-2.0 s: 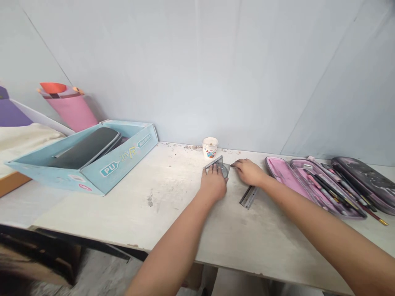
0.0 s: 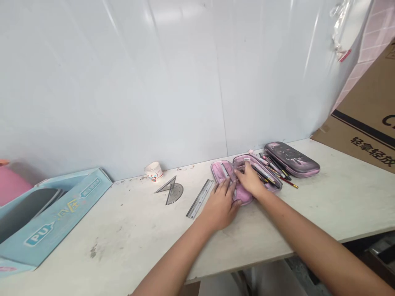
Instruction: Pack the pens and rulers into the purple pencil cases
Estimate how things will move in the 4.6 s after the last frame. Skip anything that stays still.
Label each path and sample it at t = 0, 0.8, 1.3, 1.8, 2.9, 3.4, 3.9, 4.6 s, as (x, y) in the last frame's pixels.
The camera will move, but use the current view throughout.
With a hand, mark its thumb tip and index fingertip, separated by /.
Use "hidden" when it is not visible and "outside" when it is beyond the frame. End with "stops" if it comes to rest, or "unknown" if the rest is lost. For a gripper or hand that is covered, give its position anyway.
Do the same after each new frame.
straight ruler: (200, 198) (207, 191) (203, 192) (194, 187) (227, 187) (217, 188) stops
large triangular ruler: (227, 172) (227, 181) (223, 183) (218, 185) (218, 185) hidden hidden hidden
clear protractor: (175, 194) (175, 194) (175, 194) (175, 194) (175, 194) (175, 189) (190, 182) (231, 179)
left hand: (240, 203)/(236, 183) (211, 194)/(199, 191) (207, 197)/(200, 193) (198, 193)/(196, 183) (199, 182)/(197, 175) (176, 179)/(180, 179) unknown
right hand: (236, 170)/(236, 166) (233, 180)/(232, 179) (207, 184)/(205, 183) (197, 176)/(196, 179) (228, 174)/(228, 173) (188, 163)/(184, 172) (192, 185)/(194, 182) (228, 169)/(227, 166)

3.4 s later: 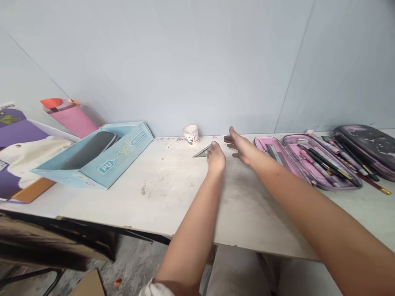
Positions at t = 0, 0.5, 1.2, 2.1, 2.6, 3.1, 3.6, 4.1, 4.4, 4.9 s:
purple pencil case: (302, 162) (302, 162) (302, 162) (302, 162) (302, 162) (285, 165) (270, 167) (278, 156) (264, 142) (260, 142)
small triangular ruler: (203, 151) (203, 151) (203, 151) (229, 156) (268, 139) hidden hidden hidden hidden hidden
clear protractor: (210, 152) (226, 149) (278, 155) (278, 156) (278, 156) hidden hidden hidden hidden hidden
right hand: (230, 126)/(221, 137) (228, 152)/(229, 150) (276, 143)/(274, 140) (230, 148)/(229, 149) (274, 138)/(270, 132) (314, 138)/(310, 139) (292, 147)/(292, 152) (328, 131)/(294, 139) (318, 138)/(289, 144) (288, 155)/(283, 164)

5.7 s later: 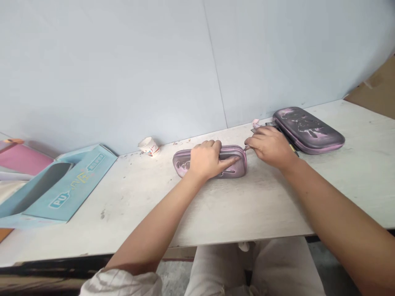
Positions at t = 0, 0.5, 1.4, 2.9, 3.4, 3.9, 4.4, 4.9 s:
purple pencil case: (210, 162) (206, 169) (205, 172) (173, 175) (122, 195) (118, 188) stops
purple pencil case: (309, 130) (309, 130) (309, 130) (309, 130) (309, 130) (309, 130) (306, 132) (278, 130)
bunch of pens and pencils: (281, 137) (281, 137) (281, 137) (281, 137) (281, 137) (281, 137) (279, 142) (257, 138)
thick pale pink pen: (262, 133) (262, 133) (262, 133) (262, 133) (262, 133) (262, 133) (261, 132) (247, 128)
left hand: (237, 159)/(219, 152) (230, 160)/(220, 160) (165, 171)/(179, 173) (162, 180)/(158, 167) (109, 196)/(115, 186) (164, 168)/(161, 156) (300, 161)/(271, 130) (278, 157)/(258, 131)
right hand: (250, 144)/(247, 148) (223, 148)/(225, 152) (221, 155)/(223, 155) (170, 178)/(180, 173) (125, 198)/(126, 198) (179, 153)/(180, 151) (297, 124)/(298, 116) (269, 129)/(272, 121)

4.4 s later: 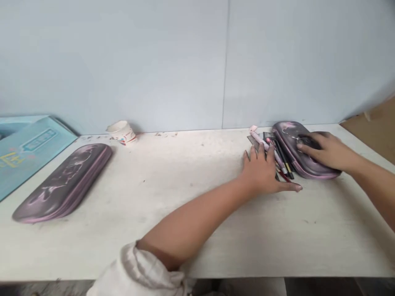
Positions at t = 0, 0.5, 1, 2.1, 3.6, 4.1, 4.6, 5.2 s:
purple pencil case: (304, 150) (276, 142) (224, 149) (177, 140) (181, 139) (188, 139) (177, 139) (161, 136)
bunch of pens and pencils: (276, 156) (253, 146) (201, 157) (173, 194) stops
thick pale pink pen: (259, 141) (244, 132) (196, 140) hidden hidden hidden hidden hidden
left hand: (300, 185)/(273, 143) (274, 173)/(257, 139) (212, 184)/(205, 148) (168, 164)/(158, 145) (178, 157)/(179, 138) (172, 157)/(167, 139) (169, 156)/(169, 151) (159, 153)/(160, 153)
right hand: (300, 141)/(301, 132) (270, 140)/(274, 132) (211, 151)/(219, 141) (211, 165)/(218, 149) (227, 152)/(226, 154) (233, 145)/(228, 148) (222, 156)/(219, 158) (198, 168)/(197, 173)

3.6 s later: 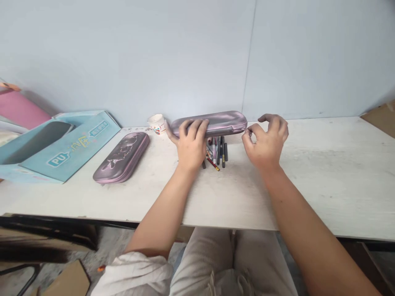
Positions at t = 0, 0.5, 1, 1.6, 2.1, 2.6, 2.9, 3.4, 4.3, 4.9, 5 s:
purple pencil case: (209, 125) (214, 125) (205, 125) (193, 122) (204, 122) (196, 132) (243, 127) (285, 143) (280, 142) (285, 145) (285, 145)
thick pale pink pen: hidden hidden hidden hidden hidden hidden hidden (210, 131) (205, 131) (221, 152) (219, 154)
left hand: (208, 137)/(209, 122) (204, 136)/(201, 122) (202, 136)/(200, 133) (192, 135)/(193, 135) (196, 133)/(196, 132) (195, 132)/(193, 130) (213, 130)/(212, 128) (258, 140)/(253, 126) (210, 129)/(204, 133) (228, 138)/(231, 148) (227, 139)/(228, 148)
right hand: (248, 133)/(246, 135) (252, 129)/(247, 132) (243, 137)/(241, 139) (223, 146)/(222, 152) (242, 132)/(237, 135) (222, 146)/(227, 143) (282, 130)/(282, 132) (323, 147)/(320, 144) (278, 147)/(275, 145) (222, 133)/(220, 132) (224, 137)/(222, 134)

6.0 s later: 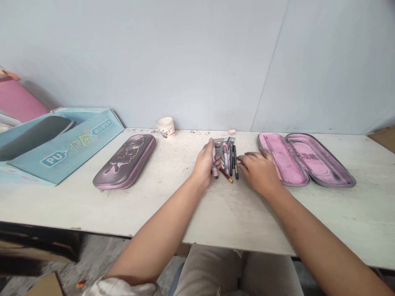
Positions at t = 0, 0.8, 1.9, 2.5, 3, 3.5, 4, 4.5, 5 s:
thick pale pink pen: (214, 162) (223, 151) hidden (241, 154) (241, 156) (237, 153) (213, 156) stops
slim black pen: (239, 162) (242, 149) (241, 153) hidden hidden hidden hidden hidden hidden
left hand: (215, 138)/(222, 147) (227, 152)/(228, 146) unknown
right hand: (241, 162)/(239, 159) (255, 154)/(251, 153) (241, 158)/(237, 149) (247, 152)/(249, 149) (247, 153)/(248, 151) (255, 150)/(239, 148) (237, 163)/(227, 171) stops

